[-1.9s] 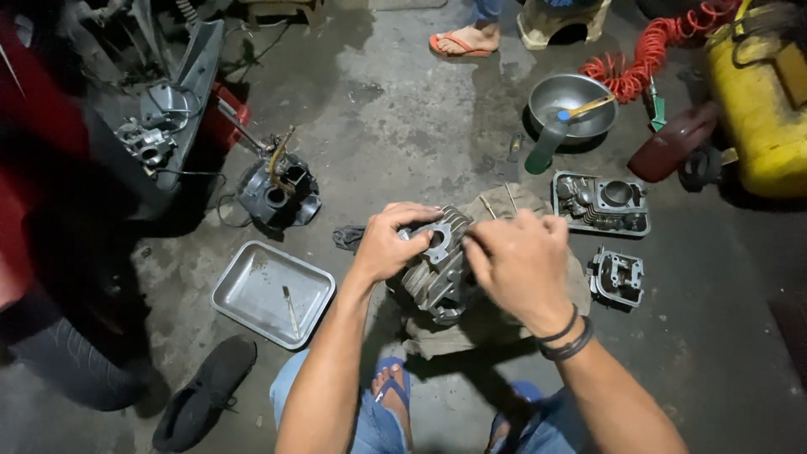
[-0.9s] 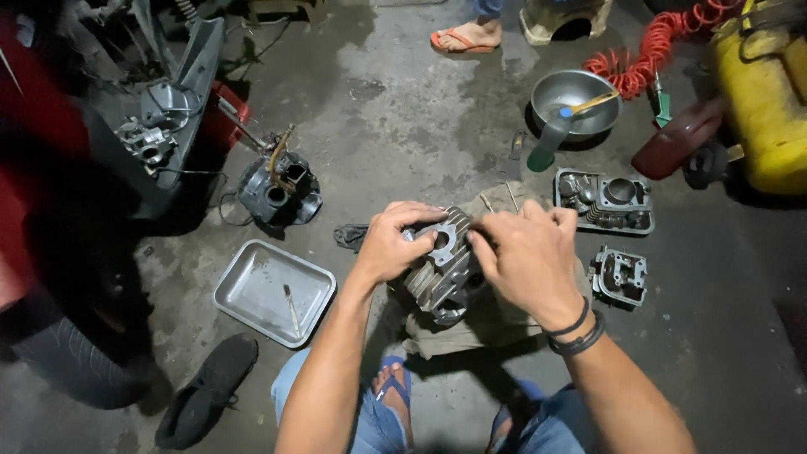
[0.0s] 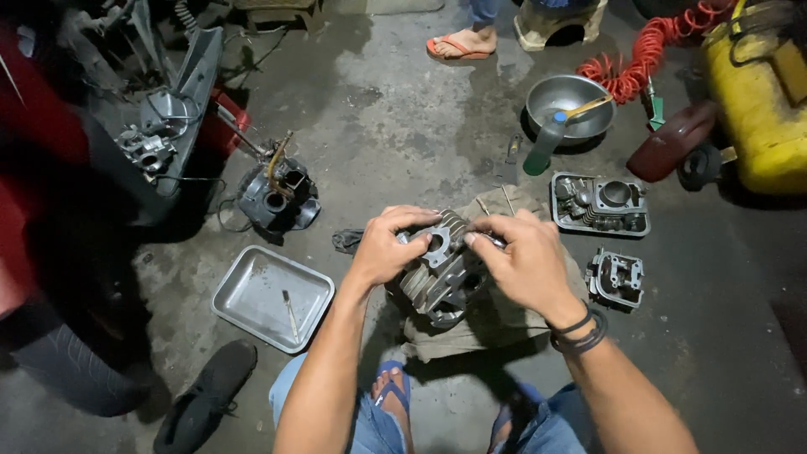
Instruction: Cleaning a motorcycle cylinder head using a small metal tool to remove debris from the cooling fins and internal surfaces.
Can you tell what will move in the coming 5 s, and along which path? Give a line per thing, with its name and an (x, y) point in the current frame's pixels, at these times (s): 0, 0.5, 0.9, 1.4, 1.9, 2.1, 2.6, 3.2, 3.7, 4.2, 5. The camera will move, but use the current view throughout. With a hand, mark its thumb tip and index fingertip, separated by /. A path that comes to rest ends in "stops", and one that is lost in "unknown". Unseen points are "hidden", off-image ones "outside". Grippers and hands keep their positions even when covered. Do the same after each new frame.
small metal scraping tool: (489, 240) (471, 242) (463, 244) hidden hidden hidden hidden hidden hidden hidden hidden
right hand: (476, 244)/(473, 234) (467, 246)/(464, 238) (468, 254)/(465, 243) (468, 254)/(469, 243) (456, 249)/(453, 243) (456, 245)/(454, 238) (452, 246)/(449, 240) (462, 253)/(464, 247) (462, 269)/(472, 268) (460, 249)/(463, 242) (476, 246)/(480, 242)

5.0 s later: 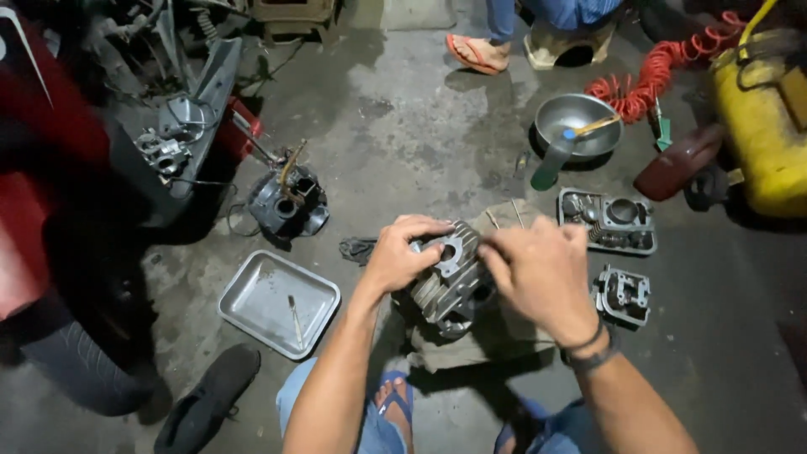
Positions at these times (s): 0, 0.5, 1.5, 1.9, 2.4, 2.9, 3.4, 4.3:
finned metal cylinder head: (449, 277) (445, 277) (449, 278) (449, 279) (476, 285) (487, 305) (484, 293) (419, 261)
small metal scraping tool: hidden hidden hidden hidden (542, 236) (558, 273) (559, 266) hidden
left hand: (439, 251)/(447, 231) (439, 251)/(447, 231) (442, 252)/(449, 232) (445, 253)/(452, 233) (467, 263)/(476, 243) (489, 274)/(495, 262) (483, 259)/(480, 239) (439, 222)/(429, 211)
right hand: (486, 253)/(490, 250) (460, 279)/(457, 273) (486, 254)/(489, 249) (486, 257)/(488, 251) (533, 239)/(535, 227) (547, 273)/(544, 261) (554, 275)/(566, 270) (481, 262)/(491, 266)

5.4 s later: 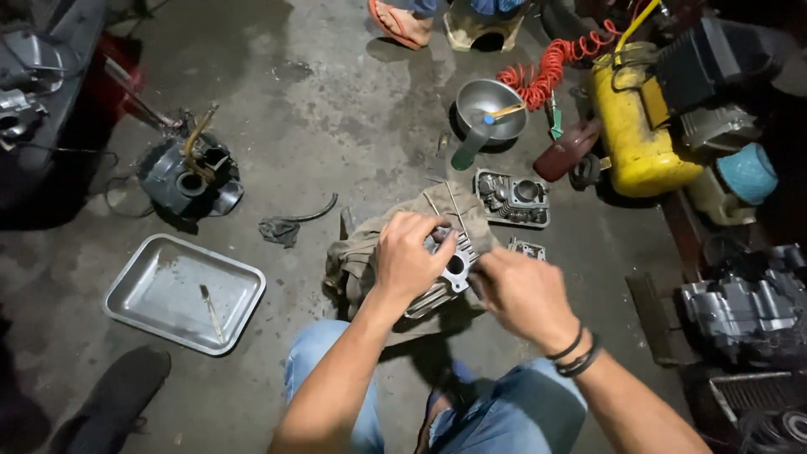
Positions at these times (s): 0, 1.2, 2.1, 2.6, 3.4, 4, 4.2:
right hand: (478, 278)/(488, 281) (504, 255)/(508, 259) (478, 273)/(487, 283) (477, 290)/(473, 296) (494, 280)/(508, 286) (482, 288)/(481, 294) (519, 286)/(525, 286)

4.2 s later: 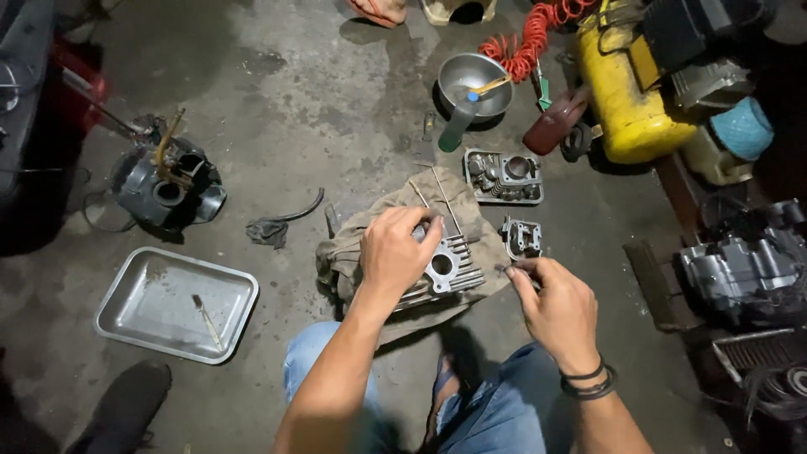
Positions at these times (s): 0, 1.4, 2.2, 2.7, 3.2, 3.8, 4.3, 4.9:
finned metal cylinder head: (432, 264) (436, 264) (429, 263) (437, 265) (438, 265) (416, 274) (400, 266) (396, 264)
small metal scraping tool: (517, 267) (520, 253) (503, 237) (478, 244) (488, 273) (493, 255) (452, 260) (458, 265)
left hand: (440, 219)/(432, 221) (434, 225)/(434, 217) (383, 221)/(389, 213) (474, 299)/(400, 256) (439, 264)/(400, 214) (388, 277)/(372, 225) (371, 239)/(360, 206) (355, 231)/(357, 204)
right hand: (512, 274)/(519, 273) (526, 259)/(522, 251) (507, 241)/(502, 236) (483, 248)/(478, 242) (491, 258)/(486, 257) (500, 258)/(492, 251) (459, 262)/(451, 256) (462, 273)/(461, 260)

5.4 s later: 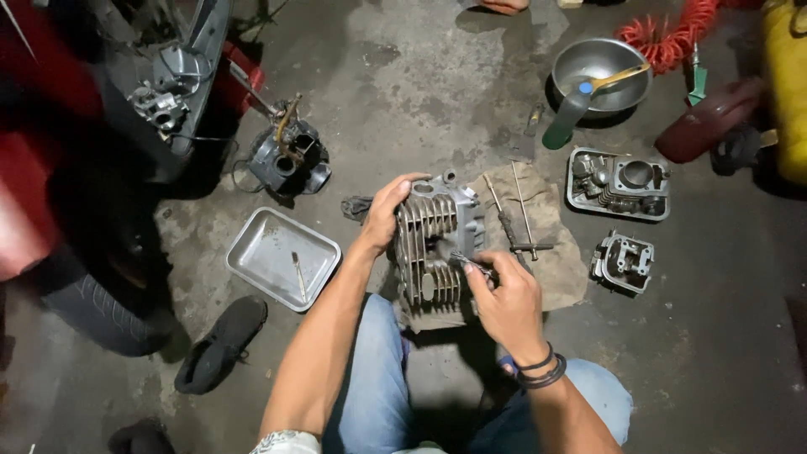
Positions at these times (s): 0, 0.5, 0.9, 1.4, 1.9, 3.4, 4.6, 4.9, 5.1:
small metal scraping tool: (472, 264) (470, 256) (472, 258) (478, 245) (454, 229) (450, 223) (453, 231) stops
right hand: (469, 267)/(475, 260) (468, 262)/(473, 256) (469, 260)/(473, 255) (473, 245)/(478, 244) (455, 232)/(458, 237) (450, 229)/(458, 238) (453, 235)/(461, 242) (449, 243)/(458, 253) (454, 236)/(460, 240)

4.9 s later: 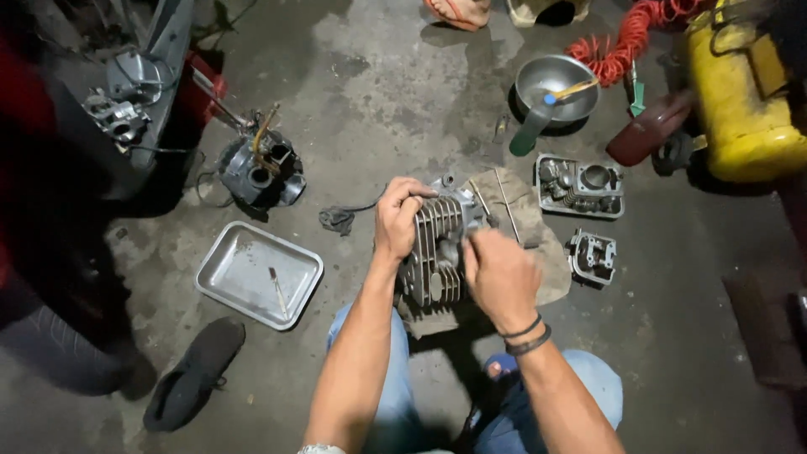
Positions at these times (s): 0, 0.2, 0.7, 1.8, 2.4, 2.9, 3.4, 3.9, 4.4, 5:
finned metal cylinder head: (436, 248) (436, 248) (438, 246) (438, 247) (446, 241) (452, 245) stops
small metal scraping tool: (467, 235) (468, 229) (463, 244) (469, 234) (511, 227) (540, 250) (491, 253) stops
left hand: (420, 200)/(436, 193) (419, 201)/(435, 195) (419, 200)/(434, 193) (419, 200)/(433, 194) (421, 194)/(435, 188) (411, 198)/(424, 182) (456, 227)/(457, 206) (451, 231)/(452, 212) stops
right hand: (463, 243)/(472, 251) (470, 235)/(474, 239) (468, 255)/(470, 251) (473, 239)/(476, 242) (513, 236)/(515, 230) (540, 254)/(539, 248) (496, 260)/(499, 258) stops

